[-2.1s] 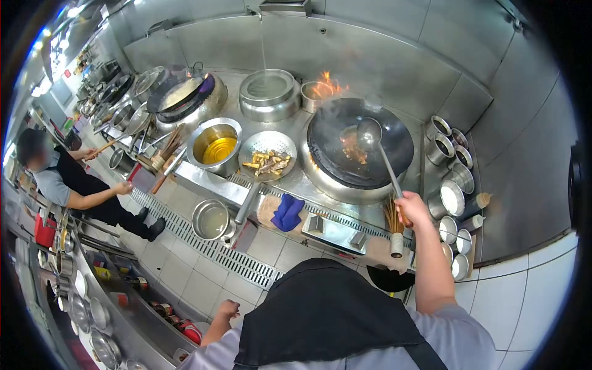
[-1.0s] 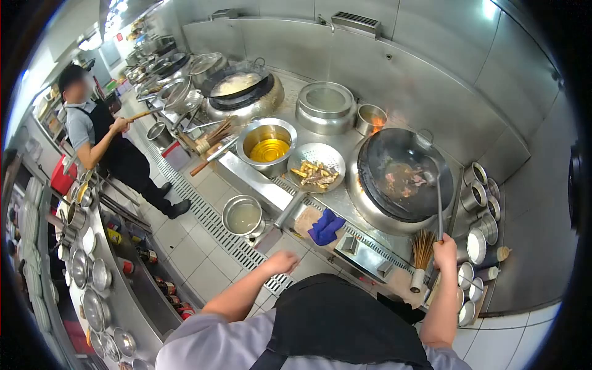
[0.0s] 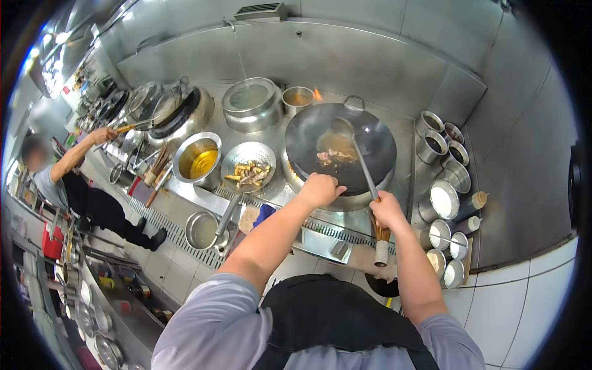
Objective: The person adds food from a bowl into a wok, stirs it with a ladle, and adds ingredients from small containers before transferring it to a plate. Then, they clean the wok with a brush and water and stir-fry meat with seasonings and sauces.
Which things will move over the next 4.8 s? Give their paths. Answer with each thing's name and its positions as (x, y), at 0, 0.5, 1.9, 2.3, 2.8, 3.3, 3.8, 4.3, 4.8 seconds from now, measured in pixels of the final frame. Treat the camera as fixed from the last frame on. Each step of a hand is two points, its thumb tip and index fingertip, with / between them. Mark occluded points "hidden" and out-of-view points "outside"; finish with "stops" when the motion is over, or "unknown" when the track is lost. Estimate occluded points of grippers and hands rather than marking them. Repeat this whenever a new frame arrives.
long steel ladle: (361, 159) (355, 165) (351, 159) (335, 175) (347, 167) (356, 168) (341, 174) (359, 164) (334, 175)
left hand: (344, 192)/(330, 193) (309, 249)/(305, 245) (236, 270)/(235, 269) (239, 269)/(237, 270) (245, 272)/(244, 271) (246, 274)/(245, 274) (243, 270)/(241, 270) (235, 269)/(234, 268) (229, 270)/(229, 271)
right hand: (375, 206)/(375, 201) (373, 214)/(371, 214) (369, 206)/(368, 207) (360, 228)/(360, 222) (361, 214)/(364, 209) (366, 214)/(366, 211) (356, 225)/(355, 221) (363, 214)/(363, 212) (359, 224)/(361, 220)

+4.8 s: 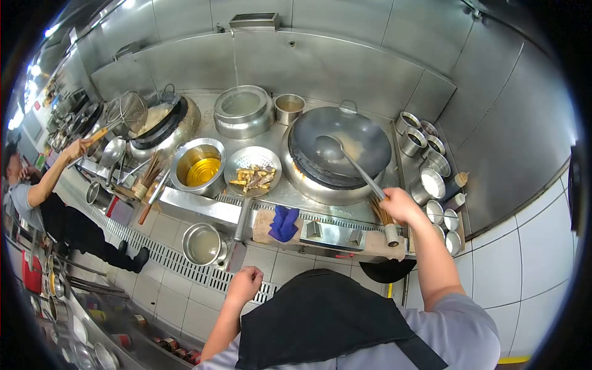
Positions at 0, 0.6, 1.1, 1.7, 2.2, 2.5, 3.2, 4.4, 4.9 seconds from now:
long steel ladle: (355, 166) (364, 156) (395, 170) (431, 123) (432, 123) (429, 125) (408, 127) (433, 147) (442, 140)
left hand: (261, 274)/(259, 275) (254, 286)/(251, 287) (268, 259)/(265, 260) (318, 260)/(313, 261) (327, 257)/(322, 260) (332, 257)/(326, 259) (331, 256)/(326, 258) (326, 245)/(320, 246) (329, 245)/(323, 245)
right hand: (383, 204)/(382, 201) (390, 206)/(389, 192) (417, 220)/(417, 209) (429, 140)/(430, 143) (431, 140)/(431, 142) (430, 142)/(430, 144) (427, 164)/(424, 162) (433, 173)/(432, 174) (443, 167)/(441, 168)

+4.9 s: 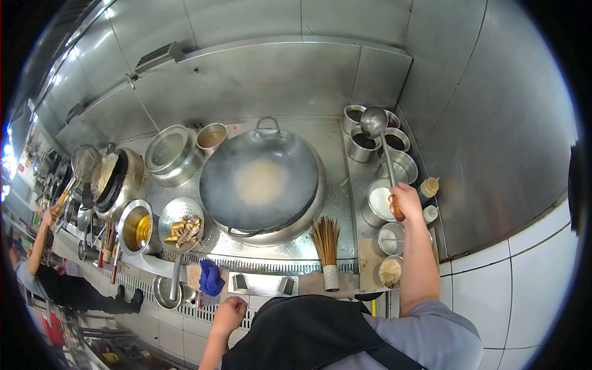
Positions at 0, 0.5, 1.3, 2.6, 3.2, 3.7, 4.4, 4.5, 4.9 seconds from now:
long steel ladle: (386, 148) (329, 155) (407, 156) (310, 181) (254, 200) (269, 230) (335, 278) (340, 277) (357, 272)
small metal seasoning spoon: (394, 240) (394, 240) (394, 240) (394, 240) (394, 240) (402, 241) (399, 241) (400, 240) (411, 267)
left hand: (245, 304)/(242, 303) (250, 302)/(247, 301) (253, 301)/(249, 301) (245, 310)/(243, 309) (266, 255)/(264, 243) (238, 284)/(233, 277) (294, 303)/(285, 296) (299, 301)/(290, 295) (318, 292)/(309, 282)
right hand: (391, 188)/(389, 190) (365, 228)/(359, 214) (408, 188)/(407, 188) (330, 230)/(330, 220) (251, 286)/(256, 271) (427, 239)/(423, 241) (414, 240)/(408, 241) (421, 240)/(414, 240) (428, 261)/(422, 267)

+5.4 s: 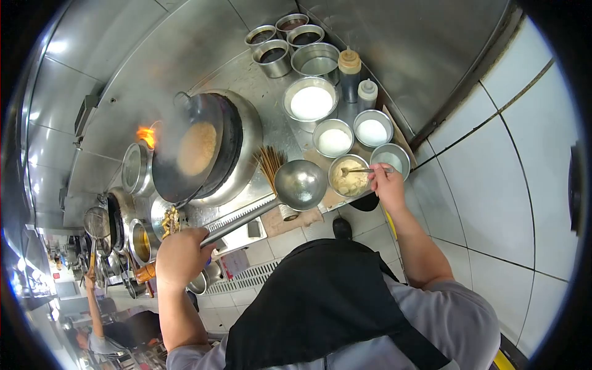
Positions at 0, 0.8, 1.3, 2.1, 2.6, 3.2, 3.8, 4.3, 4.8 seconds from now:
long steel ladle: (259, 211) (259, 222) (259, 222) (257, 222) (270, 212) (268, 213) (242, 180) (192, 156) (188, 171)
small metal seasoning spoon: (359, 170) (358, 176) (369, 176) (365, 172) (401, 167) (403, 166) (364, 175) (370, 173) (370, 173)
left hand: (211, 246)/(204, 238) (215, 255)/(207, 250) (214, 255)/(207, 249) (214, 255)/(206, 250) (218, 246)/(211, 236) (217, 246)/(210, 238) (222, 237)/(216, 229) (214, 200)/(211, 192) (196, 197)/(197, 188)
right hand: (374, 165)/(369, 170) (377, 167)/(371, 173) (394, 164)/(386, 171) (392, 161)/(384, 166) (417, 157)/(414, 163) (435, 158)/(425, 163) (374, 162)/(379, 144) (239, 182)/(233, 161) (213, 182)/(214, 184)

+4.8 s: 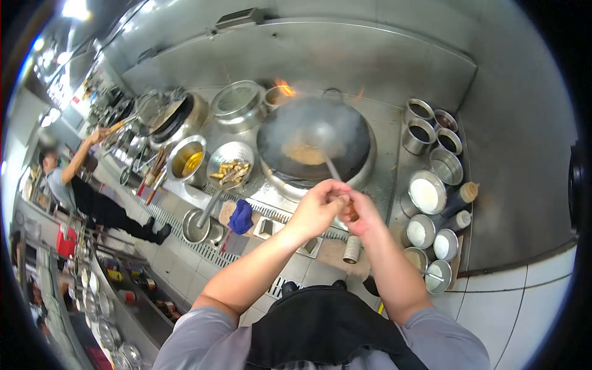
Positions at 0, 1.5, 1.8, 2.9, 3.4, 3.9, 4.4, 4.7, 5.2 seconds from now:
long steel ladle: (330, 165) (332, 146) (308, 151) (327, 160) (348, 161) (358, 168) (369, 164) (351, 160) (343, 153)
dark sauce squeeze bottle with tan cap: (460, 199) (272, 106) (245, 134) (296, 106) (472, 174) (465, 195) stops
squeeze bottle with white cap: (457, 222) (457, 222) (457, 222) (457, 222) (457, 222) (457, 222) (462, 217) (449, 170) (284, 144)
left hand: (347, 198)/(349, 191) (274, 127)/(263, 102) (261, 139)/(262, 124) (313, 101)/(299, 80) (481, 178)/(476, 155) (465, 195)/(464, 179) (463, 226)/(462, 212) (455, 180)/(449, 157) (299, 155)/(287, 144)
right hand: (343, 191)/(341, 194) (347, 198)/(349, 179) (326, 212)/(326, 209) (349, 218)/(352, 200) (366, 233)/(369, 214) (377, 232)/(372, 228) (390, 234)/(386, 223) (374, 227)/(374, 220) (361, 210)/(363, 212)

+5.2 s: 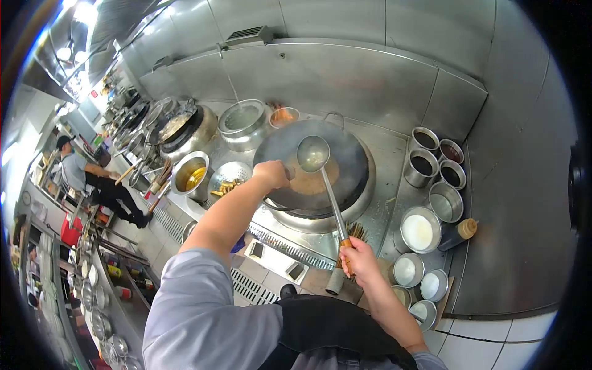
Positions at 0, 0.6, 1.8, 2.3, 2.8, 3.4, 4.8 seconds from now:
long steel ladle: (329, 190) (337, 202) (324, 190) (284, 181) (304, 185) (260, 131) (220, 123)
squeeze bottle with white cap: (276, 174) (327, 169) (445, 256) stops
left hand: (288, 186)/(279, 174) (346, 163)/(326, 148) (401, 259)/(406, 249) (287, 211)/(283, 209) (292, 213)/(285, 213) (236, 210)/(234, 201) (180, 208)/(179, 209)
right hand: (341, 248)/(343, 251) (340, 232)/(342, 224) (352, 244)/(356, 233) (305, 242)/(314, 223) (310, 261)/(325, 245) (276, 185)/(277, 186) (227, 127)/(229, 128)

